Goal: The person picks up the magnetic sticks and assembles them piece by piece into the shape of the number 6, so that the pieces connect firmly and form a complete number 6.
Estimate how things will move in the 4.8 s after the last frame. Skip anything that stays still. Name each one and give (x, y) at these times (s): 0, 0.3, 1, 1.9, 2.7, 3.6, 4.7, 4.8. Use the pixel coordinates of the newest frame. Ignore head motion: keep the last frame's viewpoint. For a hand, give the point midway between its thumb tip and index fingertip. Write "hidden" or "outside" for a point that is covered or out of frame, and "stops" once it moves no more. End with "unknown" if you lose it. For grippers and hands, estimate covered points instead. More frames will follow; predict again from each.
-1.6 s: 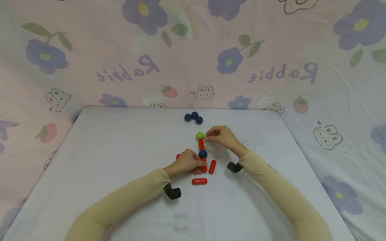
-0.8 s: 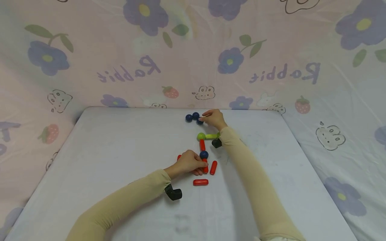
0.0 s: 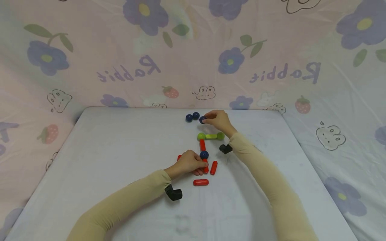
dark blue magnetic ball: (203, 120) (211, 131) (214, 163) (208, 177) stops
red magnetic stick: (213, 167) (213, 167) (213, 175) (209, 191) (207, 191) (198, 189) (197, 188) (196, 187)
red magnetic stick: (201, 182) (201, 182) (201, 182) (201, 182) (196, 183) (199, 177) (199, 175) (197, 173)
left hand: (208, 168) (208, 168) (208, 167) (208, 167) (206, 175) (205, 182) (204, 181) (202, 179)
right hand: (205, 119) (213, 130) (217, 164) (212, 178) stops

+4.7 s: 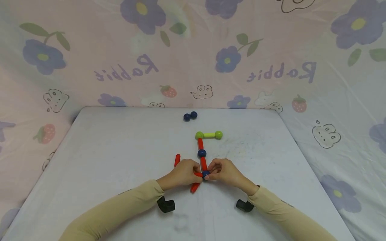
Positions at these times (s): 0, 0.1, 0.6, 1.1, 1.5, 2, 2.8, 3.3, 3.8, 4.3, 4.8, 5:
red magnetic stick: (195, 187) (194, 185) (191, 173) stops
red magnetic stick: (197, 173) (195, 172) (189, 161) (185, 162) stops
red magnetic stick: (177, 161) (177, 161) (177, 161) (177, 161) (177, 161) (177, 161) (173, 155) (175, 152) (198, 140) (216, 145) (218, 147) (218, 148)
left hand: (202, 180) (200, 178) (195, 165) (192, 157) (190, 151) (181, 145) (178, 154) (180, 149) (204, 138) (223, 144) (225, 147) (224, 148)

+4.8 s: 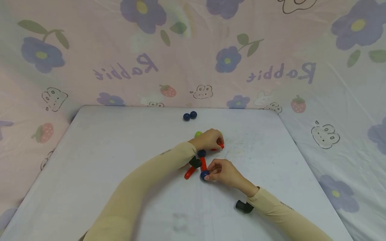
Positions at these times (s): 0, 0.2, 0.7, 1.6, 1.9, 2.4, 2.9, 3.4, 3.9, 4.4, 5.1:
red magnetic stick: (190, 173) (190, 173) (190, 173) (190, 173) (190, 173) (190, 172) (180, 151) stops
red magnetic stick: (182, 162) (182, 162) (182, 162) (182, 158) (180, 144) stops
left hand: (224, 147) (224, 148) (222, 143) (189, 159) (186, 147) (195, 167) (185, 150) (197, 160) (203, 174) (206, 178) (207, 178)
right hand: (209, 177) (209, 177) (209, 177) (209, 177) (209, 177) (208, 177) (209, 177) (209, 177) (216, 158) (221, 146) (218, 149)

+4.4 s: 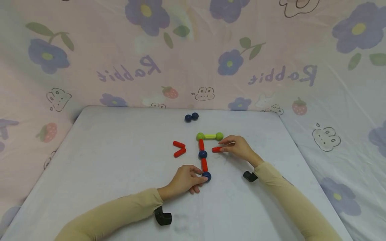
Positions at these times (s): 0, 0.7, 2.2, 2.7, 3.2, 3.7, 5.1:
red magnetic stick: (218, 149) (218, 150) (212, 154) stops
right hand: (222, 147) (219, 150) (214, 155) (213, 154) (201, 143) (184, 139) (178, 144)

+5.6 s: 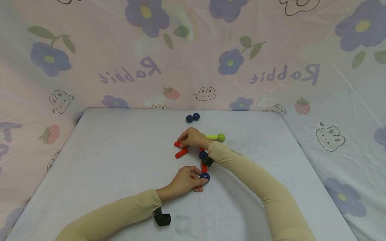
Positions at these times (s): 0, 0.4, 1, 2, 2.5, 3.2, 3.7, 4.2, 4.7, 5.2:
red magnetic stick: (180, 145) (181, 141) (196, 141) (212, 164) (217, 170) (218, 176) stops
right hand: (180, 144) (182, 140) (196, 140) (214, 165) (217, 172) (218, 177) (216, 178) (216, 179) (216, 180) (218, 172)

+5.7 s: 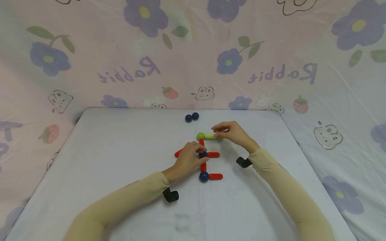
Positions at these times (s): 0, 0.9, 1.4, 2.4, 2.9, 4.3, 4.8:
dark blue magnetic ball: (195, 116) (195, 116) (196, 115) (200, 111) (211, 115) (224, 152) (224, 153)
right hand: (215, 133) (202, 110) (196, 113) (201, 109) (212, 114) (226, 151) (225, 153)

